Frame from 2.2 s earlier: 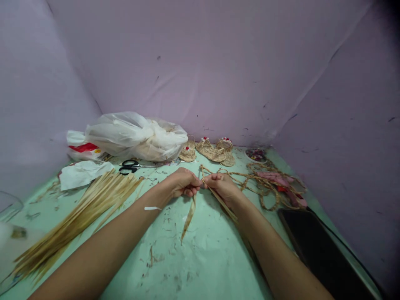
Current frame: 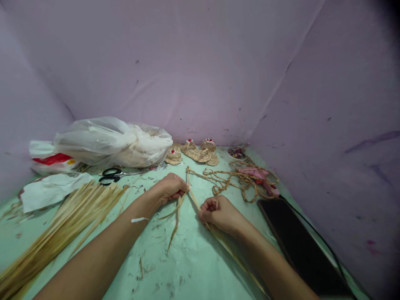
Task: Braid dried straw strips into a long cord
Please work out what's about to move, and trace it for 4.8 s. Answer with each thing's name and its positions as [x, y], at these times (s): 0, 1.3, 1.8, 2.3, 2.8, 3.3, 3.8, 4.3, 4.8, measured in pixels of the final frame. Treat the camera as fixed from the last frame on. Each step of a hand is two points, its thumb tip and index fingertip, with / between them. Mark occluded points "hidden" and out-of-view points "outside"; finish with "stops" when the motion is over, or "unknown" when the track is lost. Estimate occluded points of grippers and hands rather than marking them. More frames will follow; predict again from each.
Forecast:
left hand: [191, 192]/[184, 191] [188, 190]/[183, 189] [187, 193]/[182, 193] [186, 190]/[183, 190] [184, 191]/[184, 192] [191, 202]/[191, 201] [190, 188]/[191, 191] [188, 193]/[184, 190] [187, 192]/[184, 192]
right hand: [199, 217]/[203, 219] [194, 199]/[196, 199] [200, 204]/[199, 207] [199, 201]/[197, 199] [187, 190]/[188, 193] [189, 189]/[189, 188] [189, 187]/[191, 191] [196, 191]/[194, 193] [190, 201]/[190, 209]

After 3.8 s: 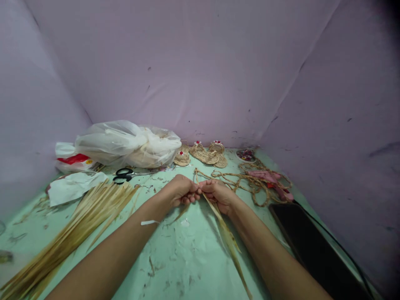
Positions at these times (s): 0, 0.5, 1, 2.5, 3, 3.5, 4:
left hand: [198, 189]/[199, 192] [197, 194]/[193, 191] [196, 193]/[192, 193] [192, 183]/[192, 187] [193, 195]/[191, 195] stops
right hand: [198, 188]/[199, 192] [205, 192]/[202, 195] [199, 202]/[199, 210] [196, 192]/[196, 193] [201, 194]/[197, 196] [193, 207]/[192, 209] [196, 193]/[196, 196]

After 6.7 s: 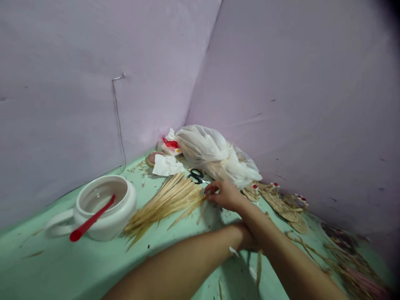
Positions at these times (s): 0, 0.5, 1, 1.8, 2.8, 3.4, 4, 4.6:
single dried straw strip: [189, 209] [223, 201] outside outside outside outside outside outside
right hand: [210, 199]/[206, 193] [244, 199]/[238, 196] outside [280, 245]/[275, 245] [277, 247]/[275, 247] [272, 245]/[269, 247] [273, 246]/[268, 247] [273, 248]/[274, 251]

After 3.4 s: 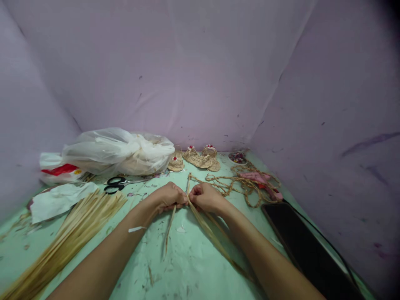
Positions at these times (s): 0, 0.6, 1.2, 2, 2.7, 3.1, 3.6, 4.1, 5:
single dried straw strip: [211, 236] [210, 238] [208, 249] [210, 238] hidden hidden hidden hidden hidden
left hand: [188, 201]/[187, 205] [188, 204]/[188, 207] [186, 203]/[186, 205] [190, 200]/[188, 205] [186, 203]/[182, 205] [188, 204]/[182, 206] [185, 201]/[180, 205] [195, 214]/[195, 212] [190, 203]/[192, 206]

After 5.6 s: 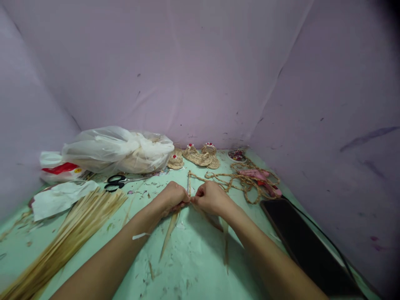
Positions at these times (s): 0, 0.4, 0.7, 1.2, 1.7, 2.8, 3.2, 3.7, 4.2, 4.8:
left hand: [188, 201]/[186, 203] [185, 202]/[185, 202] [187, 200]/[187, 201] [182, 204]/[182, 207] [193, 212]/[192, 210] [188, 204]/[187, 206] [188, 204]/[188, 205] [186, 207]/[186, 210] [198, 224]/[200, 219] [194, 203]/[193, 210]
right hand: [195, 201]/[198, 204] [186, 218]/[183, 217] [198, 189]/[198, 192] [191, 203]/[191, 203] [193, 204]/[192, 202] [193, 207]/[192, 212] [200, 192]/[199, 195] [193, 206]/[192, 209] [193, 207]/[193, 206] [190, 208]/[190, 209]

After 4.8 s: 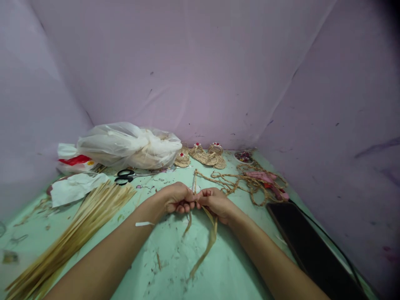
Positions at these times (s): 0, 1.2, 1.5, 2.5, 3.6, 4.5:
braided straw cord with loose working ends: [195, 197] [197, 201] [196, 202] [197, 196] [195, 203] [194, 206]
left hand: [201, 201]/[200, 207] [196, 207]/[197, 208] [197, 204]/[194, 206] [198, 213]/[197, 211] [195, 208]/[194, 210] [196, 207]/[193, 209]
right hand: [197, 205]/[197, 206] [200, 226]/[197, 225] [210, 194]/[206, 193] [200, 205]/[200, 205] [201, 205]/[198, 209] [205, 197]/[203, 200]

